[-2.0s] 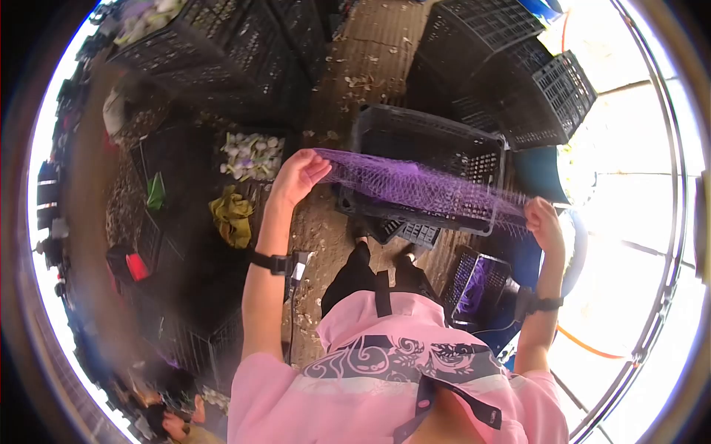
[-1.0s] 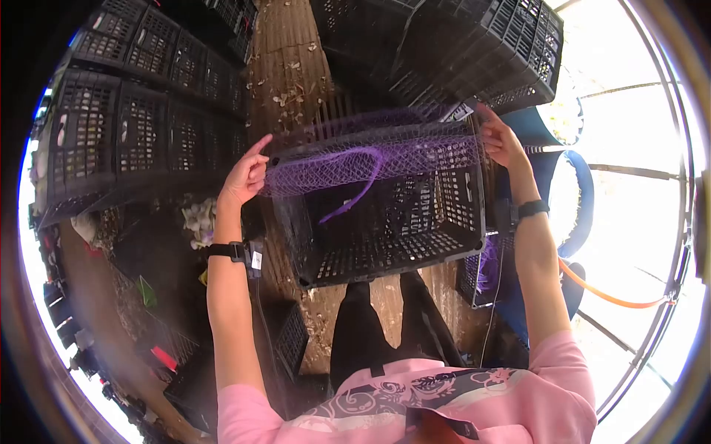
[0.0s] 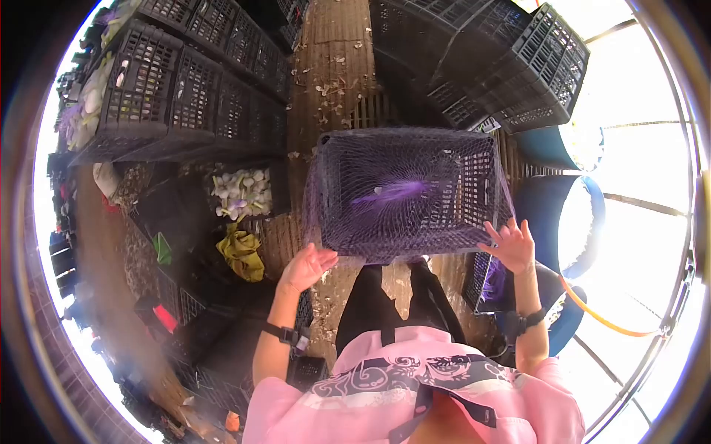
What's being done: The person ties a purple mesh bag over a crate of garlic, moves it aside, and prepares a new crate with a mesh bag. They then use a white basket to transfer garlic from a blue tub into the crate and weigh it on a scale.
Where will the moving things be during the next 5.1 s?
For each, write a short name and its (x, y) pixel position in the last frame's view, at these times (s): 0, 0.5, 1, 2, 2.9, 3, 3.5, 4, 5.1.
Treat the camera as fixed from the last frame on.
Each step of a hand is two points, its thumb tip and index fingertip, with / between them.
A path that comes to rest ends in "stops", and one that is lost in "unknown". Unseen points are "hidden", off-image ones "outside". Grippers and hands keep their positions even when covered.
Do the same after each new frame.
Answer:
purple mesh bag: (405, 194) (407, 202) (404, 202) (399, 197) (395, 187) (395, 188) (460, 237) (514, 285) (513, 288)
black plastic crate: (408, 192) (408, 192) (407, 194) (400, 191) (394, 185) (398, 188) (466, 236) (512, 284) (517, 291)
left hand: (307, 237)/(322, 241) (304, 248)/(316, 251) (302, 196)/(311, 205) (320, 134)/(322, 135) (331, 191)/(322, 182) (331, 191)/(323, 182) (453, 235)/(445, 217) (497, 296)/(497, 286) (560, 218)/(554, 209)
right hand: (524, 218)/(507, 217) (511, 244)/(509, 251) (512, 182)/(507, 179) (488, 175)/(496, 184) (506, 181)/(507, 183) (481, 221)/(487, 220) (499, 305)/(500, 295) (498, 330)/(499, 329) (573, 268)/(568, 264)

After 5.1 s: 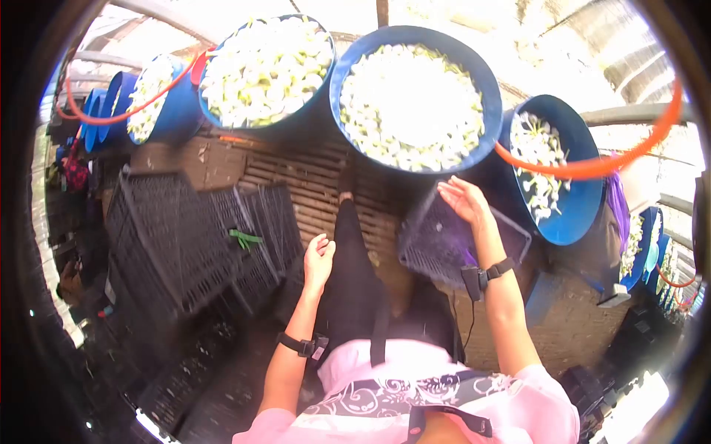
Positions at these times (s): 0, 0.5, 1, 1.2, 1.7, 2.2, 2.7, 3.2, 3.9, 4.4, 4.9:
white perforated basket: hidden (423, 116) (416, 114) (406, 109) (397, 98) (420, 111) (469, 161) (496, 257) (507, 287) (494, 301) (483, 292)
pile of garlic bulbs: hidden hidden hidden hidden (379, 95) (411, 114) (457, 164) (469, 247) (468, 234) (462, 236) (467, 244)
left hand: (333, 242)/(325, 235) (338, 97)/(335, 97) (336, 97)/(335, 98) (336, 96)/(335, 98) (336, 96)/(331, 96) (377, 103)/(364, 93) (439, 153)/(426, 135) (440, 230)/(430, 221) (456, 233)/(470, 232) (437, 240)/(443, 242) (485, 182)/(481, 177)
right hand: (454, 177)/(446, 180) (423, 139)/(421, 139) (419, 129)/(436, 124) (405, 121)/(410, 120) (404, 114)/(404, 112) (425, 138)/(425, 132) (455, 204)/(464, 195) (485, 287)/(508, 286) (483, 302)/(493, 312) (471, 309)/(477, 316) (469, 304)/(469, 304)

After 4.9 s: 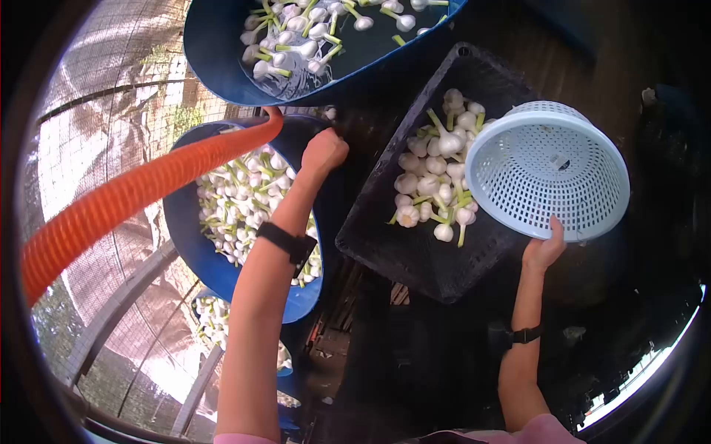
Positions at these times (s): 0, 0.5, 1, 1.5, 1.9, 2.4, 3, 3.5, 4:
white perforated basket: (547, 172) (582, 212) (589, 256) (584, 233) (580, 188) (345, 236) (264, 236) (254, 252) (429, 248)
left hand: (340, 138)/(336, 139) (361, 119)/(359, 103) (376, 111)/(378, 97) (353, 123)/(357, 108) (356, 133)/(366, 118) (276, 276)/(258, 263) (269, 302)/(260, 299) stops
right hand: (555, 219)/(555, 208) (556, 235)/(559, 227) (558, 270)/(563, 256) (559, 252)/(565, 245) (552, 224)/(555, 212) (425, 290)/(437, 247) (286, 242)/(276, 215) (277, 275)/(277, 252) (473, 334)/(499, 284)

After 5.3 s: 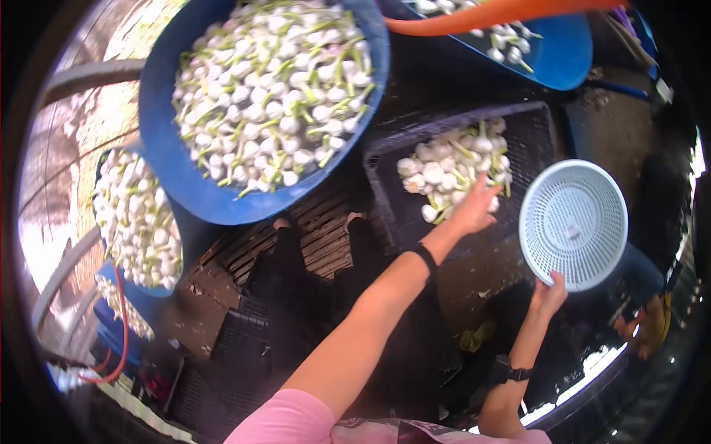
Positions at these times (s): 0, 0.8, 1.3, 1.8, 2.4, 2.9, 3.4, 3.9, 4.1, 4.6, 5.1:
white perforated basket: (573, 225) (86, 223) (126, 208) (144, 198) (129, 214) (96, 222) (485, 226) (587, 225) (509, 186) (100, 243) (129, 207)
pile of garlic bulbs: (455, 169) (446, 191) stops
left hand: (498, 211)/(497, 192) (140, 268)/(140, 278) (150, 235)/(165, 244) (148, 231)/(163, 219) (112, 236)/(115, 239) (95, 254)/(81, 264) (457, 294)/(404, 227) (417, 234)/(405, 210) (313, 244)/(307, 227) (144, 266)/(161, 266) (145, 233)/(164, 216)
right hand: (552, 273)/(558, 263) (102, 224)/(71, 210) (142, 213)/(117, 202) (157, 209)/(142, 186) (135, 223)/(136, 209) (137, 233)/(134, 203) (492, 300)/(517, 265) (568, 283)/(605, 284) (513, 276)/(561, 255) (112, 245)/(86, 233) (145, 211)/(122, 195)

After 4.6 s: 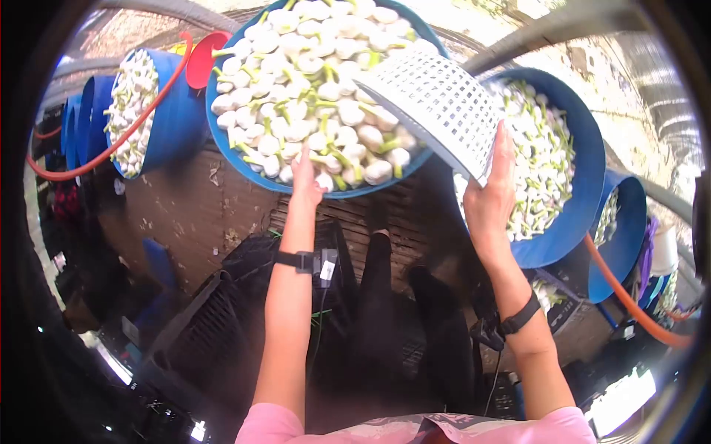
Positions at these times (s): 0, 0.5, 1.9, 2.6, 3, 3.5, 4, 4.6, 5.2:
white perforated basket: (433, 111) (382, 86) (565, 222) (577, 347) (572, 280) (385, 89) (375, 90) (382, 96) (375, 105)
left hand: (308, 143)/(299, 156) (326, 110)/(344, 117) (575, 243)/(582, 219) (532, 308)/(533, 302) (489, 266)/(491, 252) (290, 125)/(283, 139) (320, 103)/(325, 109) (307, 144)/(280, 143) (329, 111)/(320, 115)
right hand: (482, 169)/(504, 126) (412, 125)/(420, 85) (543, 276)/(550, 251) (560, 368)/(575, 374) (568, 324)/(592, 311) (425, 134)/(435, 84) (404, 124)/(415, 86) (404, 124)/(421, 95) (406, 132)/(415, 109)

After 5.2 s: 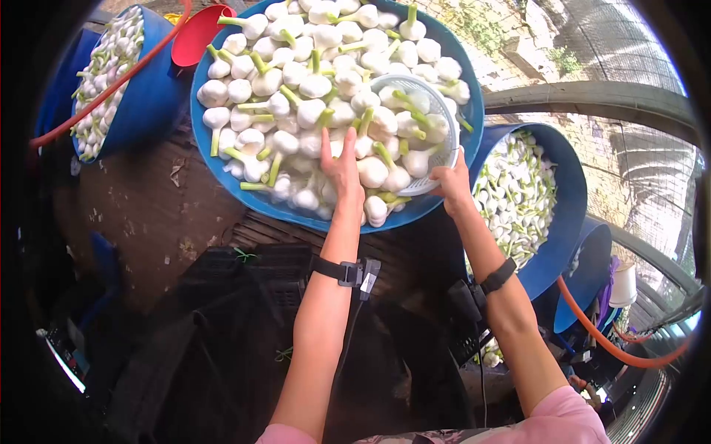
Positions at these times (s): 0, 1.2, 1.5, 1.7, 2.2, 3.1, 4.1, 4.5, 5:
black plastic crate: (480, 339) (480, 339) (480, 339) (480, 339) (480, 339) (480, 339) (488, 328) (499, 338) (507, 345)
white perforated basket: (402, 135) (531, 355) (532, 369) (537, 374) (530, 374) (522, 322) (557, 298) stops
pile of garlic bulbs: (497, 337) (497, 337) (497, 337) (497, 337) (497, 337) (497, 337) (495, 333) (507, 342) (514, 351)
left hand: (355, 132)/(334, 132) (548, 369)/(557, 360) (506, 360)/(511, 343) (510, 363)/(523, 346) (488, 363)/(491, 360) (481, 333)/(479, 321) (477, 332)/(469, 331) (476, 333)/(477, 326) (494, 354)/(494, 347)
right hand: (434, 174)/(443, 149) (528, 392)/(535, 382) (527, 394)/(543, 393) (528, 395)/(542, 398) (518, 392)/(520, 388) (530, 361)/(527, 354) (524, 354)/(530, 347) (520, 356)/(521, 353) (518, 355)/(516, 355)

